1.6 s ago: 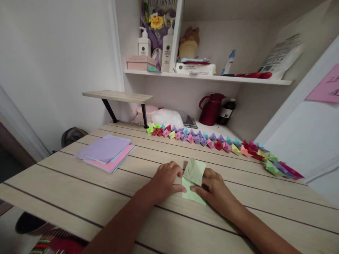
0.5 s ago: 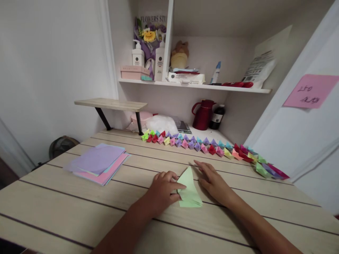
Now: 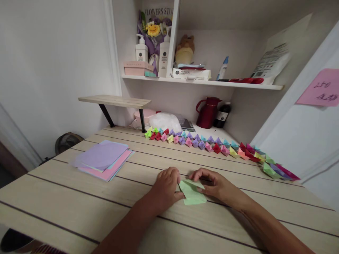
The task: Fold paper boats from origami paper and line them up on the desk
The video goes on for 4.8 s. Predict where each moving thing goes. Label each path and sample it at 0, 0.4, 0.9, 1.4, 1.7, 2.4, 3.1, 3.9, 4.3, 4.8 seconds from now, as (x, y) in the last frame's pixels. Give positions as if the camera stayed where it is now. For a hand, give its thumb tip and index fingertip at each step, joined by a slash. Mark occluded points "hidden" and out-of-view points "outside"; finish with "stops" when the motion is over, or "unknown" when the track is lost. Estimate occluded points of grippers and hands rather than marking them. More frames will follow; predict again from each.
light green origami paper: (192, 193) (194, 194) (194, 198) (190, 193) (189, 195) (194, 197) (195, 197) (195, 199) stops
left hand: (185, 197)/(182, 185) (184, 196)/(187, 186) (183, 197)/(191, 192) (183, 184)/(186, 186) (177, 190)/(183, 179) (181, 196)/(184, 183) (179, 194)/(185, 187) stops
right hand: (198, 189)/(196, 184) (204, 187)/(196, 187) (206, 223)/(191, 196) (200, 191)/(189, 184) (202, 200)/(189, 181) (211, 191)/(195, 171) (215, 194)/(196, 169) (213, 194)/(199, 165) (210, 194)/(198, 166) (216, 195)/(214, 196)

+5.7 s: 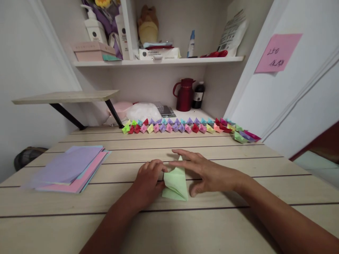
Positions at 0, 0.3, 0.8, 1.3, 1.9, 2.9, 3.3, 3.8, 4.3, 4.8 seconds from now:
light green origami paper: (176, 182) (175, 183) (175, 183) (174, 182) (174, 184) (175, 183) (174, 182) (172, 185) (172, 188) (171, 184)
left hand: (162, 183)/(168, 175) (162, 183)/(167, 175) (161, 182)/(168, 175) (165, 184)/(166, 172) (161, 185)/(165, 178) (169, 187)/(168, 171) (169, 186)/(169, 174) (170, 186)/(169, 174) (166, 185)/(166, 173) (163, 182)/(166, 174)
right hand: (192, 195)/(171, 165) (186, 185)/(171, 171) (188, 189)/(170, 173) (184, 173)/(173, 153) (182, 168)/(177, 172) (176, 171)/(180, 164) (179, 180)/(177, 170) (176, 184)/(177, 180) (175, 182)/(177, 190) (182, 189)/(170, 157)

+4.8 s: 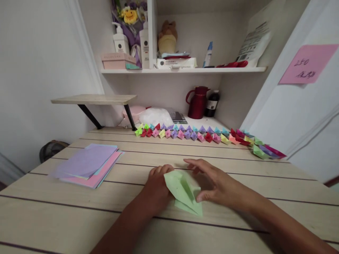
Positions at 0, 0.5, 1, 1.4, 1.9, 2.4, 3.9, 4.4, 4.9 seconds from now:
light green origami paper: (184, 193) (191, 181) (197, 183) (194, 184) (191, 184) (193, 179) (177, 161) (178, 162) (190, 172)
left hand: (174, 189)/(178, 181) (182, 187)/(178, 173) (184, 189)/(182, 175) (175, 185)/(178, 159) (190, 181)/(163, 151) (186, 175)/(178, 174) (179, 166)/(180, 169) (185, 172)/(186, 168) (187, 180)/(186, 180)
right hand: (196, 199)/(184, 164) (201, 161)/(195, 153) (203, 157)/(196, 153) (205, 172)/(196, 153) (196, 171)/(187, 158) (201, 160)/(193, 150) (193, 174)/(191, 174) (193, 168)/(201, 170) (189, 178)/(186, 173)

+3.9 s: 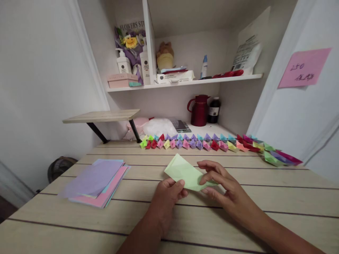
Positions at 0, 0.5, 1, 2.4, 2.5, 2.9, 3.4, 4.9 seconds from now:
light green origami paper: (186, 174) (186, 175) (201, 187) (189, 181) (189, 180) (191, 178) (196, 173) (205, 190)
left hand: (188, 181)/(190, 183) (195, 186)/(195, 182) (198, 196)/(197, 195) (180, 174)/(187, 175) (179, 173)/(186, 174) (188, 179)/(196, 181) (186, 180)/(180, 168) (191, 182)/(190, 187)
right hand: (203, 189)/(201, 189) (203, 182)/(211, 184) (200, 194)/(196, 187) (209, 192)/(198, 195) (205, 193)/(198, 193) (203, 186)/(207, 179) (205, 182)/(205, 182) (200, 184)/(200, 184)

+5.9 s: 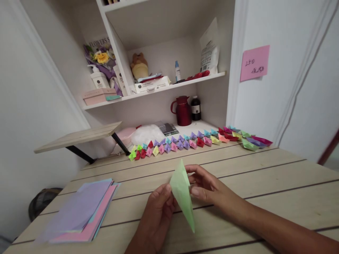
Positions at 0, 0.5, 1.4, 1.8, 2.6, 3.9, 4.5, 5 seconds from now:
light green origami paper: (183, 192) (181, 189) (200, 214) (201, 217) (197, 208) (203, 211) (202, 209) (206, 208)
left hand: (172, 185)/(174, 197) (169, 184)/(170, 199) (187, 196)/(184, 187) (186, 200)/(186, 194) (205, 231)/(197, 195) (197, 228)/(195, 213) (195, 225)/(192, 199) (198, 230)/(201, 212)
right hand: (193, 192)/(183, 173) (190, 205)/(180, 173) (200, 197)/(192, 187) (205, 203)/(195, 198) (204, 195)/(193, 192) (215, 202)/(208, 206) (200, 199)/(206, 200) (203, 194)/(198, 186)

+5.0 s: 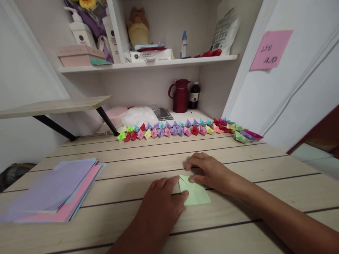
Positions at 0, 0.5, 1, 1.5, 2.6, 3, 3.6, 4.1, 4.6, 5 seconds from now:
light green origami paper: (193, 191) (192, 196) (190, 200) (189, 201) (179, 178) (181, 167) (173, 176) (173, 174) (174, 173) (176, 176)
left hand: (183, 210)/(189, 195) (177, 190)/(179, 181) (180, 206)/(176, 191) (182, 209)/(175, 195) (171, 175)/(170, 182) (168, 185)/(167, 163) (166, 186)/(172, 181) (165, 178)/(165, 179) (170, 183)/(179, 170) (172, 181)/(177, 177)
right hand: (192, 178)/(188, 171) (191, 183)/(185, 176) (192, 194)/(188, 185) (190, 196)/(182, 182) (177, 179)/(180, 179) (189, 169)/(185, 174) (184, 181)/(181, 180) (178, 173)/(183, 177) (178, 173)/(181, 171) (182, 169)/(182, 169)

